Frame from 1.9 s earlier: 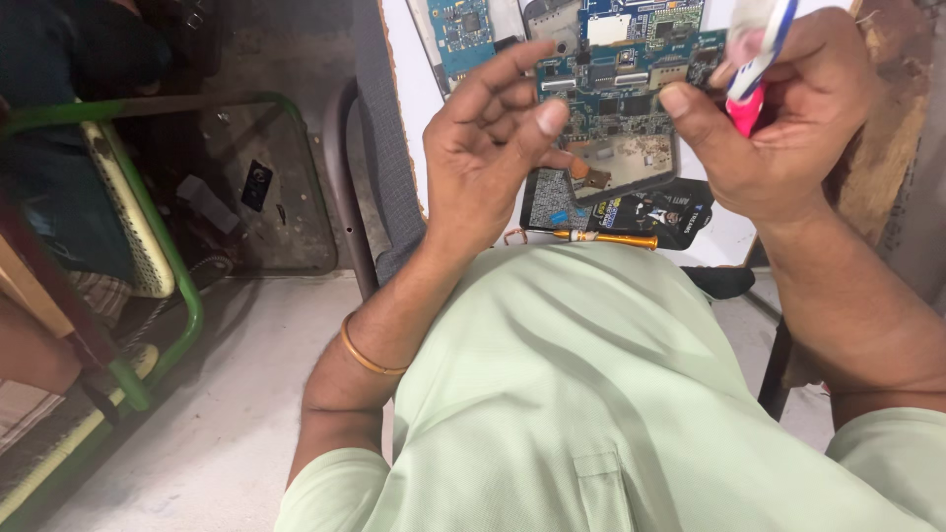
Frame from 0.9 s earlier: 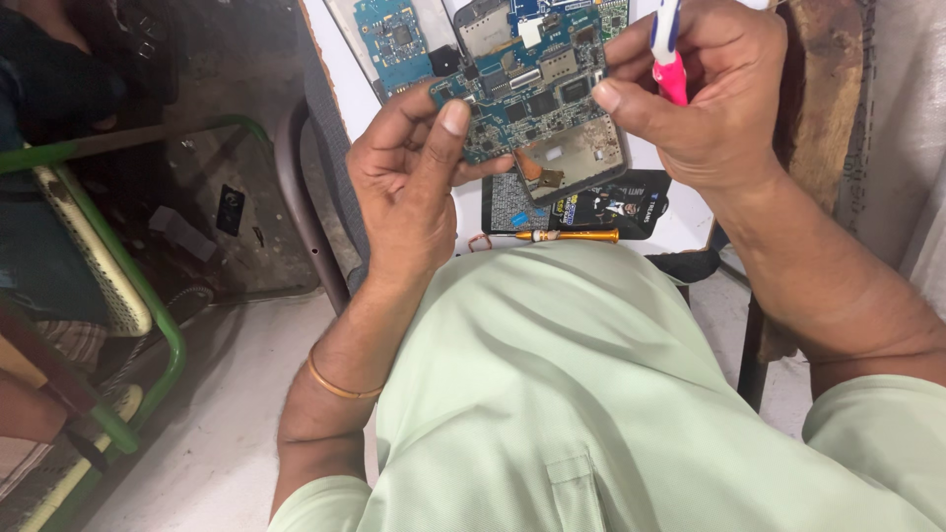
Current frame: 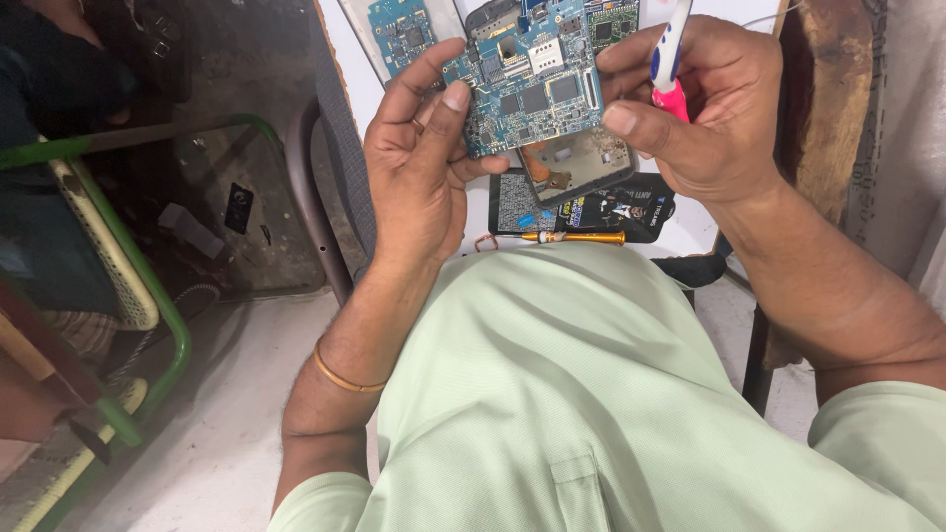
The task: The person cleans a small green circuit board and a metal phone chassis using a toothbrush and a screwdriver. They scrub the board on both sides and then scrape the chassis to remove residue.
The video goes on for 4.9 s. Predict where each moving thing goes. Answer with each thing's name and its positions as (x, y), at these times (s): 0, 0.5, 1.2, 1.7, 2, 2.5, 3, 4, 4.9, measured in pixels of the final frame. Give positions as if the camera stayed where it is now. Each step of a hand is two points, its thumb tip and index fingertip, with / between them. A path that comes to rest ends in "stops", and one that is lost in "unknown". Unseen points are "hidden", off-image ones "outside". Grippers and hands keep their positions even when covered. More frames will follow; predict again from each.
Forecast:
teal-green circuit board: (528, 84) (550, 88) (610, 89) (537, 111) (515, 89) (500, 93) (500, 85) (513, 105) (511, 121)
pink, white and blue toothbrush: (668, 52) (680, 29) (688, 41) (637, 68) (633, 97) (613, 133) (617, 125) (633, 107) (629, 116)
left hand: (459, 94)/(458, 42) (474, 124)/(466, 79) (531, 164)/(542, 133) (469, 96)/(444, 35) (505, 103)/(462, 27) (518, 113)/(467, 42) (489, 101)/(457, 21) (459, 90)/(471, 60) (454, 108)/(473, 73)
right hand: (601, 102)/(605, 49) (636, 74)/(636, 23) (585, 103)/(612, 59) (611, 110)/(595, 102) (582, 110)/(598, 96) (562, 119)/(578, 116) (561, 127)/(582, 111) (571, 134)/(602, 122) (576, 150)/(602, 145)

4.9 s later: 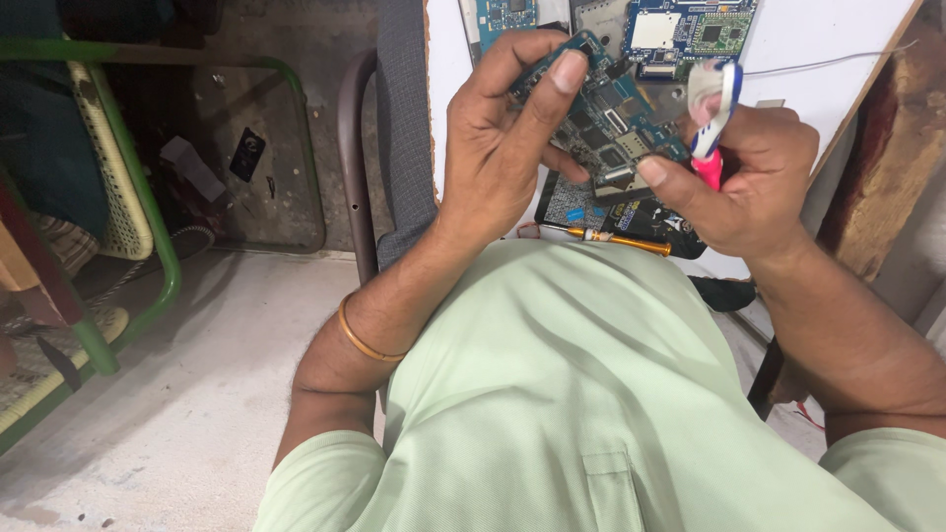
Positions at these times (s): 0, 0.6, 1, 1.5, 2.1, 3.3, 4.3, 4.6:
teal-green circuit board: (599, 112) (602, 124) (604, 124) (638, 100) (657, 96) (644, 63) (660, 85) (650, 83)
pink, white and blue toothbrush: (712, 130) (703, 156) (700, 156) (772, 92) (797, 70) (806, 52) (811, 73) (804, 83)
left hand: (559, 84)/(577, 54) (540, 72)/(584, 51) (538, 65)/(583, 62) (556, 73)/(589, 41) (567, 87)/(591, 60) (563, 83)/(572, 52) (618, 120)/(594, 17) (621, 117)/(586, 18)
right hand: (650, 154)/(675, 155) (627, 194)/(643, 150) (636, 201)/(652, 155) (703, 131)/(716, 150) (744, 103)/(738, 123) (725, 73)/(725, 75) (719, 100)/(725, 113) (701, 104)/(716, 115)

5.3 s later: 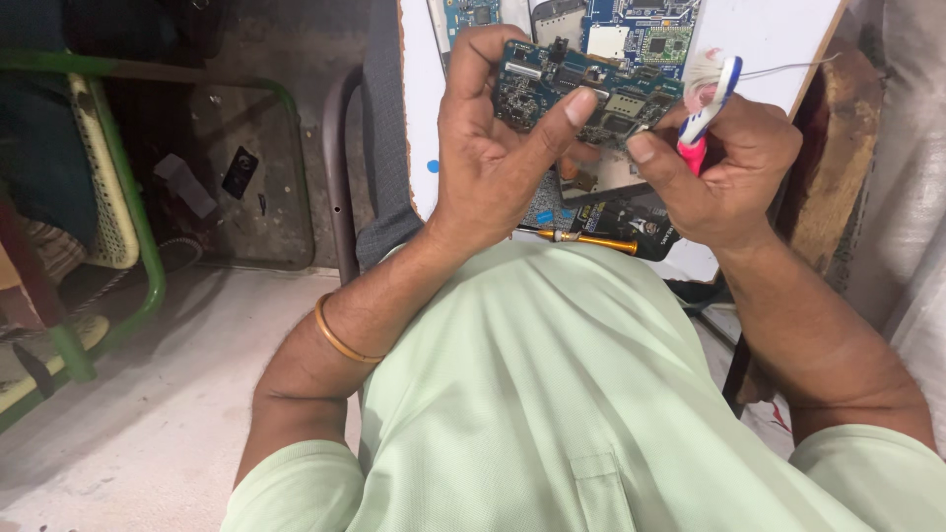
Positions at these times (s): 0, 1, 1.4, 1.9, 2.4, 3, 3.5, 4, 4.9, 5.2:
teal-green circuit board: (584, 95) (612, 76) (616, 74) (614, 75) (599, 81) (588, 92) (586, 94) (588, 95) (382, 38) (360, 48)
pink, white and blue toothbrush: (707, 114) (750, 70) (752, 64) (753, 62) (727, 80) (706, 96) (710, 97) (712, 96) (800, 84) (828, 62)
left hand: (580, 106)/(534, 57) (536, 80)/(552, 48) (536, 79)/(556, 37) (536, 79)/(556, 39) (541, 80)/(541, 50) (573, 97)/(535, 61) (572, 103)/(534, 59) (573, 103)/(536, 59) (359, 25)/(350, 15) (319, 32)/(325, 30)
right hand: (628, 125)/(648, 132) (676, 83)/(683, 77) (676, 76)/(687, 71) (678, 80)/(685, 86) (650, 99)/(660, 106) (625, 121)/(646, 125) (630, 127)/(644, 124) (628, 121)/(641, 122) (843, 33)/(832, 34) (735, 73)/(767, 58)

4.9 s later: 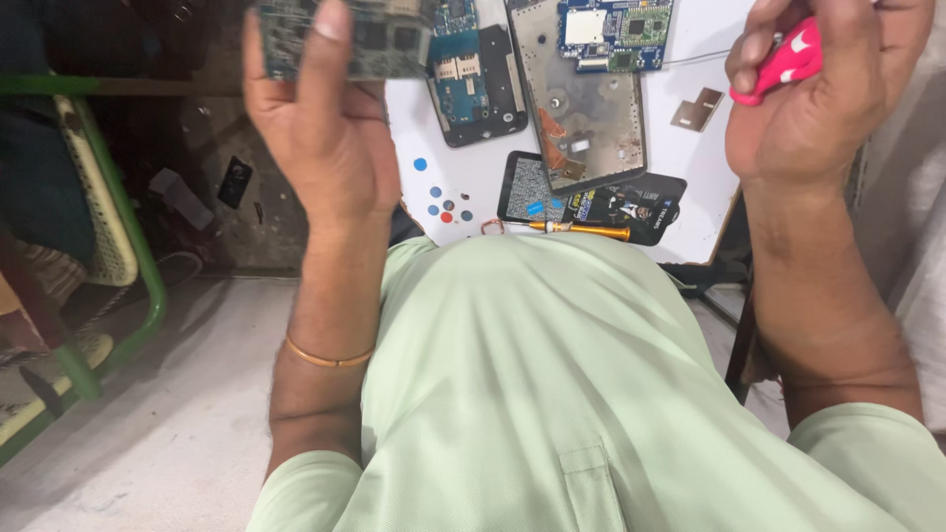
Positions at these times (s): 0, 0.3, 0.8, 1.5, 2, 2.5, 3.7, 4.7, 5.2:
teal-green circuit board: (352, 30) (329, 42) (336, 59) (332, 68) (331, 62) (333, 64) (345, 65) (352, 61) (357, 66)
pink, white and blue toothbrush: (798, 52) (826, 26) (659, 59) (743, 17) outside outside (674, 76) outside (670, 3)
metal phone chassis: (582, 92) (582, 92) (582, 92) (582, 92) (582, 92) (582, 92) (612, 74) (578, 48) (574, 47)
dark blue circuit board: (613, 25) (613, 25) (601, 24) outside outside outside outside hidden hidden
left hand: (327, 17)/(316, 7) (287, 27)/(293, 25) (303, 35)/(310, 37) (307, 41)/(320, 47) (305, 36)/(318, 43) (309, 35)/(325, 39) (319, 38)/(332, 37) (327, 36)/(335, 32) (332, 42)/(341, 44)
right hand: outside (728, 44)/(762, 26) (637, 83)/(661, 33) (728, 34)/(738, 16) outside (681, 34)/outside (676, 75)/(688, 26) outside unknown

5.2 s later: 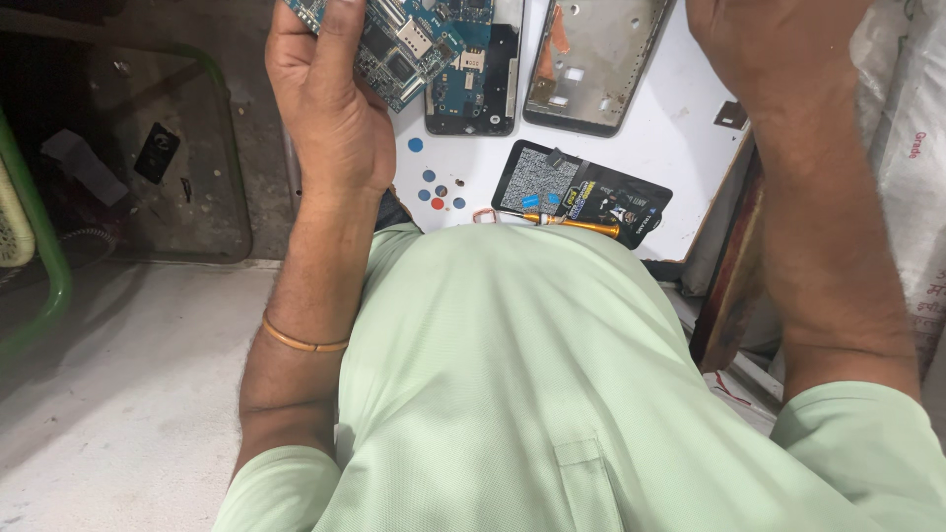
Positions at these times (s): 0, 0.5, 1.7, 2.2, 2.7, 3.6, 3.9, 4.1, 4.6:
teal-green circuit board: (375, 33) (384, 39) (368, 28) (368, 30) (386, 16) (622, 67) stops
pink, white and blue toothbrush: (677, 14) (676, 19) (612, 15) hidden hidden outside outside (890, 223) (728, 56)
metal phone chassis: (599, 41) (596, 56) (602, 90) (602, 90) (602, 90) (703, 34) outside (748, 26) outside
left hand: (345, 3)/(354, 8) (362, 9)/(369, 24) outside/(357, 4) (347, 2)/(356, 7) (366, 7)/outside (552, 1)/outside (510, 1)/outside (510, 8)/outside (494, 9)/outside

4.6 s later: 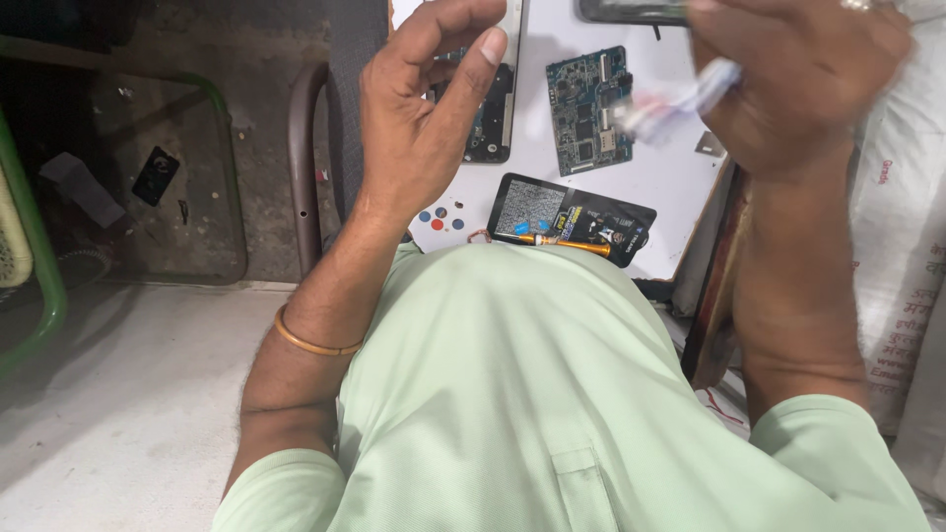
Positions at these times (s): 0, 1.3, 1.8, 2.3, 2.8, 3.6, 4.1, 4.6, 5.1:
pink, white and blue toothbrush: (707, 89) (686, 67) (653, 67) (645, 71) (573, 112) (605, 127) (571, 161) (542, 188) (564, 159)
metal phone chassis: (650, 7) (537, 95) (576, 95) (541, 80) (461, 51) (456, 43) (515, 51) (537, 63) (564, 87)
left hand: (494, 43)/(497, 20) (460, 27)/(581, 39) (537, 86)/(592, 112) (472, 63)/(563, 65) outside/(491, 3) outside outside/(543, 4) outside (471, 34)/(579, 51)
right hand: (710, 21)/(714, 26) (696, 82)/(680, 40) (653, 81)/(667, 49) (647, 78)/(654, 48) (583, 124)/(572, 96) (618, 128)/(611, 109) (575, 167)/(566, 151) (547, 190)/(538, 172) (565, 159)/(560, 152)

